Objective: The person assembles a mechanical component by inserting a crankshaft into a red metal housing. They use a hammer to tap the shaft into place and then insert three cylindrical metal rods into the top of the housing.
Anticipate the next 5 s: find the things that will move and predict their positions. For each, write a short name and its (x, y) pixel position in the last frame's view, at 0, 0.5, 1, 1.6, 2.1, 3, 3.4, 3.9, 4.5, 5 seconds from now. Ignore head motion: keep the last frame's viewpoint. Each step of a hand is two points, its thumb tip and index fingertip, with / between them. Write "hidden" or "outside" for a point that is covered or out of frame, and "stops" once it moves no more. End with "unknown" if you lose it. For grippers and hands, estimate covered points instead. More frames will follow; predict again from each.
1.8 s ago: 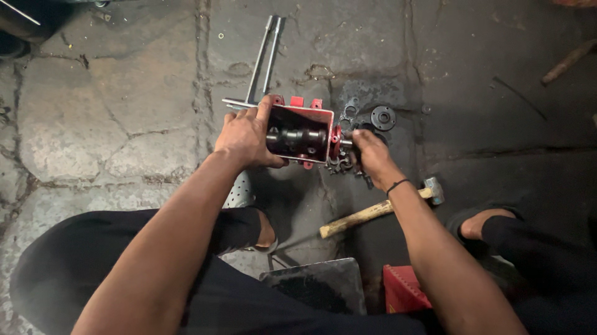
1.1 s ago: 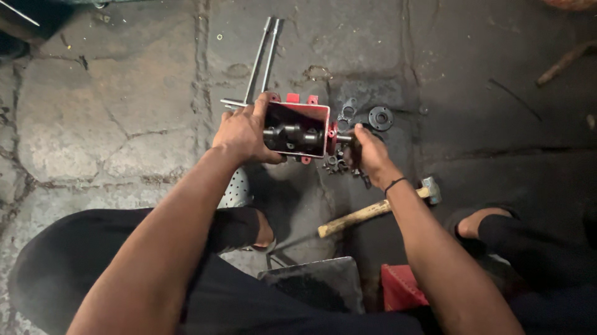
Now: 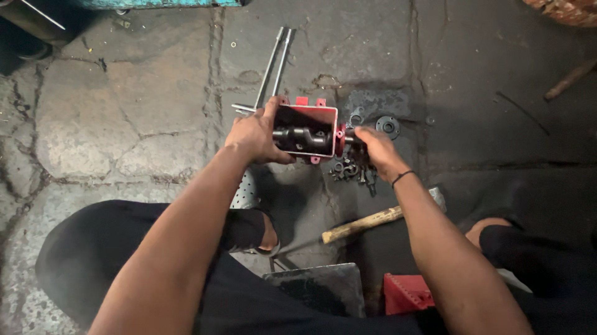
left hand: (290, 163)/(278, 94) (288, 162)/(277, 94) (288, 163)/(278, 95) (288, 164)/(281, 97) (304, 164)/(265, 102) (243, 140)/(248, 144) (243, 139)/(248, 138) (244, 140)/(248, 137) (244, 139)/(248, 141) (287, 121)/(256, 114)
right hand: (358, 130)/(351, 137) (358, 129)/(350, 131) (359, 136)/(350, 132) (362, 134)/(354, 135) (358, 129)/(358, 123) (360, 129)/(360, 122) (361, 132)/(361, 123) (362, 133)/(360, 123) (362, 134)/(361, 127) (350, 164)/(350, 164)

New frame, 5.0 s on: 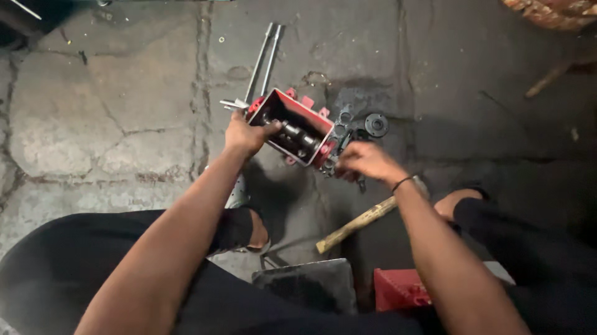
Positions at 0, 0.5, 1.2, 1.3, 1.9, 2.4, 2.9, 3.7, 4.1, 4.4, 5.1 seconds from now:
red metal housing with crankshaft: (291, 128) (295, 133) (304, 144) stops
left hand: (278, 120)/(246, 113) (282, 119)/(270, 107) (299, 128)/(274, 116) (298, 127)/(269, 115) (292, 118)/(270, 111) (292, 119)/(270, 112) (291, 118)/(270, 117) (286, 118)/(266, 113) (250, 138)/(256, 143) stops
right hand: (342, 164)/(341, 163) (350, 128)/(351, 125) (355, 120)/(353, 110) (363, 129)/(363, 121) (359, 144)/(357, 138) (358, 145)/(356, 138) (359, 149)/(356, 138) (356, 144)/(354, 142) stops

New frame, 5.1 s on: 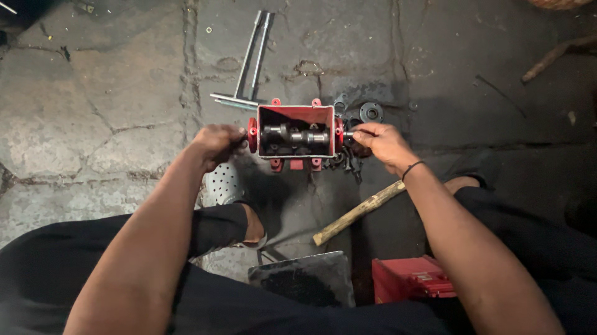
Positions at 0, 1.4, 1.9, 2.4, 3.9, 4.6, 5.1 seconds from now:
left hand: (243, 130)/(247, 136) (259, 108)/(255, 110) (259, 107)/(255, 109) (259, 108)/(255, 107) (262, 109)/(258, 110) stops
right hand: (355, 135)/(350, 132) (355, 139)/(352, 135) (356, 138)/(352, 135) (356, 139)/(353, 136) (369, 123)/(354, 148) (361, 135)/(349, 139) (361, 134)/(357, 136)

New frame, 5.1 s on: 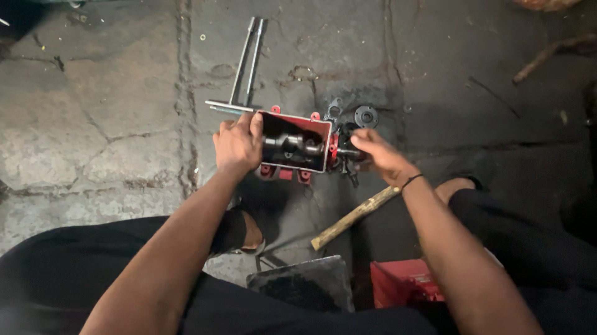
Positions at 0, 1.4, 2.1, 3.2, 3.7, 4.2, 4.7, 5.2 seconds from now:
red metal housing with crankshaft: (292, 142) (294, 139) (255, 144) (293, 151) (295, 148) (297, 148) (297, 150) (299, 153)
left hand: (260, 118)/(255, 116) (265, 119)/(257, 116) (272, 113)/(220, 115) (276, 133)/(270, 125) (277, 132)/(270, 123) (278, 131)/(271, 123) (282, 133)/(272, 124) (286, 136)/(277, 125)
right hand: (356, 139)/(353, 140) (349, 145)/(347, 146) (295, 186)/(296, 187) (324, 147)/(324, 149) (302, 152)/(305, 136) (296, 157)/(300, 134) (288, 164)/(292, 143) (295, 159)/(299, 146)

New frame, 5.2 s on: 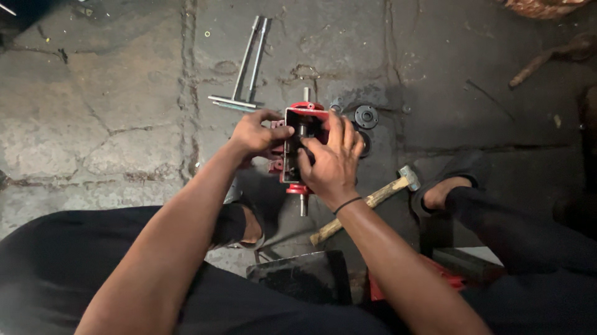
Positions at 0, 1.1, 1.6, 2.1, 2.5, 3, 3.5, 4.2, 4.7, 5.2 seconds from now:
red metal housing with crankshaft: (304, 147) (302, 147) (302, 147) (301, 145) (291, 148) (309, 148) (299, 145) (307, 144) (317, 144) (318, 138)
hammer with wooden handle: (368, 203) (368, 203) (368, 203) (368, 203) (368, 203) (376, 195) (448, 50) (495, 1) (459, 11) outside
left hand: (291, 130)/(283, 120) (285, 129)/(277, 122) (284, 131)/(276, 123) (282, 131)/(273, 122) (285, 138)/(276, 146) (291, 141)/(270, 136) (282, 134)/(268, 133) (290, 137)/(280, 140) (298, 134)/(280, 129) (297, 131)/(280, 126)
right hand: (300, 152)/(304, 140) (307, 145)/(310, 136) (310, 145)/(312, 137) (338, 151)/(340, 147) (349, 162)/(358, 160) (370, 183)/(363, 191) (407, 77)/(409, 75) (426, 27)/(431, 50) (389, 53)/(399, 54) (436, 62)/(448, 65)

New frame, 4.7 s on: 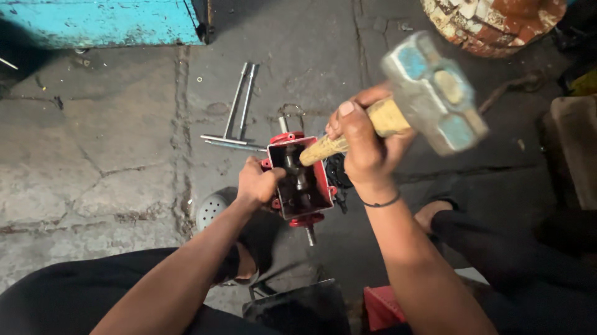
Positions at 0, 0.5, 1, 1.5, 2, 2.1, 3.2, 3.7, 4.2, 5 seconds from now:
red metal housing with crankshaft: (299, 179) (299, 174) (302, 175) (302, 179) (301, 176) (300, 172) (287, 169) (274, 160) (277, 163) (277, 165)
hammer with wooden handle: (378, 121) (421, 124) (426, 138) (389, 139) (408, 144) (427, 140) (431, 147) (359, 183) stops
left hand: (281, 171)/(263, 167) (280, 169)/(263, 165) (283, 167)/(268, 160) (282, 166)/(267, 158) (279, 165)/(266, 160) (279, 166)/(264, 159) (270, 164)/(251, 158) (260, 161)/(257, 168) (263, 168)/(259, 175) (263, 171)/(249, 172)
right hand: (350, 110)/(359, 109) (388, 117)/(399, 119) (397, 123)/(408, 127) (369, 123)/(379, 123) (386, 131)/(394, 134) (399, 129)/(408, 134) (421, 123)/(433, 127) (358, 185)/(364, 185) (322, 208)/(326, 197) (329, 199)/(319, 215)

